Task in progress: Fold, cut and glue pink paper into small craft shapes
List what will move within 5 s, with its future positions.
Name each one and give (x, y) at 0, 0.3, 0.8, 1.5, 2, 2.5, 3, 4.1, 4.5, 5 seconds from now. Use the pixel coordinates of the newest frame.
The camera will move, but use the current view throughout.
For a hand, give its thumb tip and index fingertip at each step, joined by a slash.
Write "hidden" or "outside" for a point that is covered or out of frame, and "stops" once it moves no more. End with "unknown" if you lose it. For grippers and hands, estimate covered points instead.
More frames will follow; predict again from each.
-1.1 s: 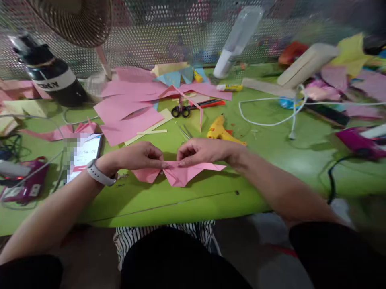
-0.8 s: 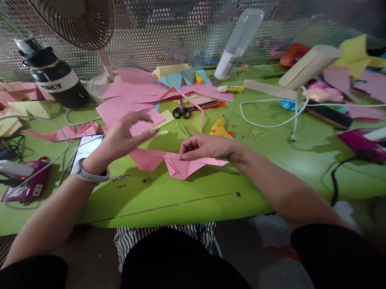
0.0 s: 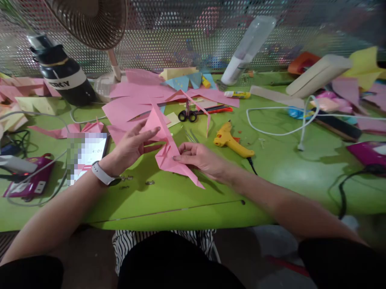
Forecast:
pink folded paper sunglasses: (168, 149) (166, 143) (172, 156) (164, 166) (175, 166) (169, 164) (169, 160) (169, 159) (169, 158) (172, 161)
left hand: (161, 132)/(159, 129) (170, 141)/(165, 143) (177, 162)/(175, 151) (152, 177)/(158, 168) (163, 158)/(174, 144) (164, 184)/(170, 170) (165, 188)/(172, 179) (165, 189)/(169, 187) (164, 188)/(172, 187) (159, 188)/(171, 187)
right hand: (173, 160)/(176, 155) (170, 162)/(172, 160) (175, 151)/(180, 157) (194, 163)/(183, 155) (183, 177)/(181, 155) (186, 193)/(174, 188) (183, 189)/(174, 188) (179, 193)/(173, 185) (184, 171)/(179, 167) (181, 141)/(176, 129)

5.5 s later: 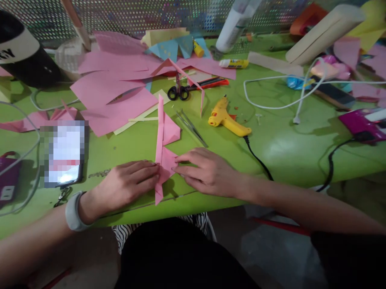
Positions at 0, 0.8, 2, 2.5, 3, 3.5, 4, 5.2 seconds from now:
pink folded paper sunglasses: (163, 149) (161, 147) (162, 143) (164, 143) (163, 143) (163, 143) (163, 142) (166, 141)
left hand: (152, 183)/(163, 179) (158, 184)/(162, 180) (160, 172)/(160, 172) (161, 165)/(159, 168) (159, 164)/(155, 167) (159, 164)/(154, 166) (158, 172)/(165, 167) (170, 185)/(164, 172)
right hand: (183, 175)/(173, 171) (193, 175)/(181, 174) (189, 180)/(178, 176) (189, 176)/(175, 173) (189, 177)/(176, 174) (189, 177)/(177, 174) (188, 177)/(176, 174) (194, 176)/(184, 177)

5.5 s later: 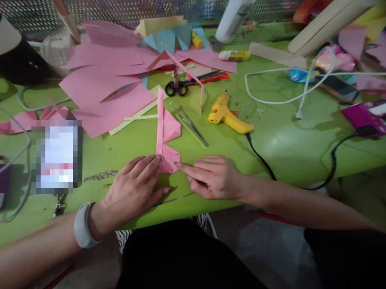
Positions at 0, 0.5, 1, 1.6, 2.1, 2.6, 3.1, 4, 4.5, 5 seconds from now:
left hand: (168, 187)/(163, 171) (169, 189)/(164, 166) (171, 194)/(166, 163) (159, 172)/(155, 149) (160, 168)/(162, 167) (156, 174)/(161, 170) (155, 174)/(165, 176) (159, 162)/(154, 166) stops
right hand: (192, 176)/(175, 167) (178, 185)/(174, 161) (179, 184)/(175, 162) (181, 182)/(174, 163) (180, 182)/(175, 163) (181, 182)/(174, 163) (182, 181)/(172, 162) (184, 175)/(174, 161) (183, 173)/(174, 155) (179, 158)/(176, 133)

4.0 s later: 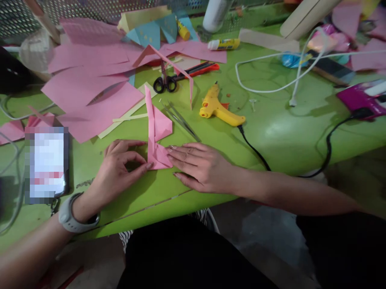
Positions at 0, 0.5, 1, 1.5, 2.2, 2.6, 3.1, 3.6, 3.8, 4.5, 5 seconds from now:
left hand: (151, 164)/(146, 168) (149, 165)/(144, 168) (149, 164)/(145, 168) (149, 167)/(146, 169) (150, 165)/(145, 169) (151, 167)/(145, 170) (151, 167)/(145, 166) (151, 166)/(148, 161) (151, 167)/(150, 158) (150, 165)/(154, 159) (148, 170)/(153, 161)
right hand: (177, 175)/(166, 161) (175, 173)/(165, 156) (170, 158)/(166, 133) (170, 156)/(166, 132) (173, 154)/(167, 134) (169, 163)/(150, 150) (160, 158)/(151, 148) stops

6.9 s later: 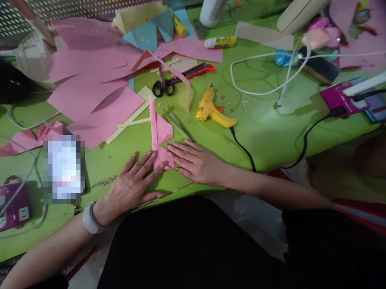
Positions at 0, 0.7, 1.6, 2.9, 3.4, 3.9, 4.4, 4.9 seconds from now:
pink folded paper sunglasses: (158, 138) (158, 140) (158, 139) (158, 137) (158, 138) (157, 140) (156, 136) (134, 145)
left hand: (164, 196)/(166, 164) (164, 195)/(166, 164) (164, 201)/(165, 165) (158, 201)/(159, 169) (158, 201)/(160, 168) (156, 204)/(155, 164) (134, 174)/(126, 142) (50, 137)/(94, 120)
right hand: (178, 170)/(167, 157) (177, 169)/(167, 157) (170, 191)/(165, 171) (162, 200)/(157, 169) (169, 198)/(162, 167) (175, 188)/(170, 167) (150, 174)/(150, 168) (167, 123)/(153, 121)

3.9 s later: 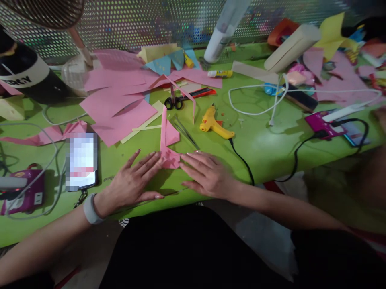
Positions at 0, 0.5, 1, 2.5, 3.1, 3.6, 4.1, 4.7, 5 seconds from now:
pink folded paper sunglasses: (167, 141) (166, 138) (149, 142) (149, 143) (152, 138) (151, 150) stops
left hand: (162, 198)/(166, 159) (147, 165)/(143, 138) (91, 124)/(119, 119) (119, 138)/(117, 134) (119, 140)/(108, 121) (137, 155)/(136, 155) (129, 138)/(131, 133) (144, 127)/(147, 129) (143, 128)/(147, 130)
right hand: (181, 184)/(178, 165) (158, 171)/(159, 166) (180, 125)/(167, 123) (172, 132)/(163, 127) (171, 137)/(166, 137) (175, 133)/(168, 121) (184, 137)/(186, 132) (169, 103)/(172, 99) (168, 107)/(172, 102)

